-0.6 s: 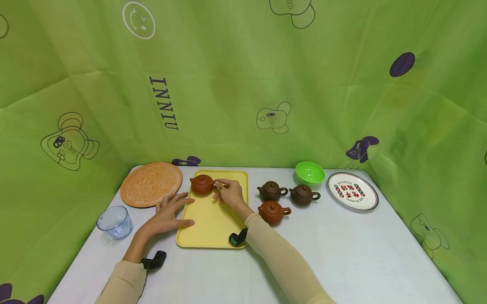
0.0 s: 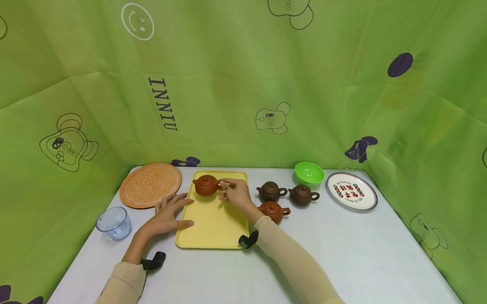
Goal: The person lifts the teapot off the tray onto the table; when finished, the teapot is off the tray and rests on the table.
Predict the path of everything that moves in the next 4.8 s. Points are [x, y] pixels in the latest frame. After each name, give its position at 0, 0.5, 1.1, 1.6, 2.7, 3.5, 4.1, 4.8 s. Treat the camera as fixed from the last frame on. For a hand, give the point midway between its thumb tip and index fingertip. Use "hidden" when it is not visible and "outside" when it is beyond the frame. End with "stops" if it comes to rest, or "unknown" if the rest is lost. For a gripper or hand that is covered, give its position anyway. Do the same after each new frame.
reddish-brown clay teapot: [206, 185] [213, 185] [228, 193] [248, 192] [282, 199] [306, 210] [306, 214] [306, 215]
right hand: [219, 181] [226, 180] [243, 188] [264, 188] [301, 196] [325, 208] [324, 211] [324, 212]

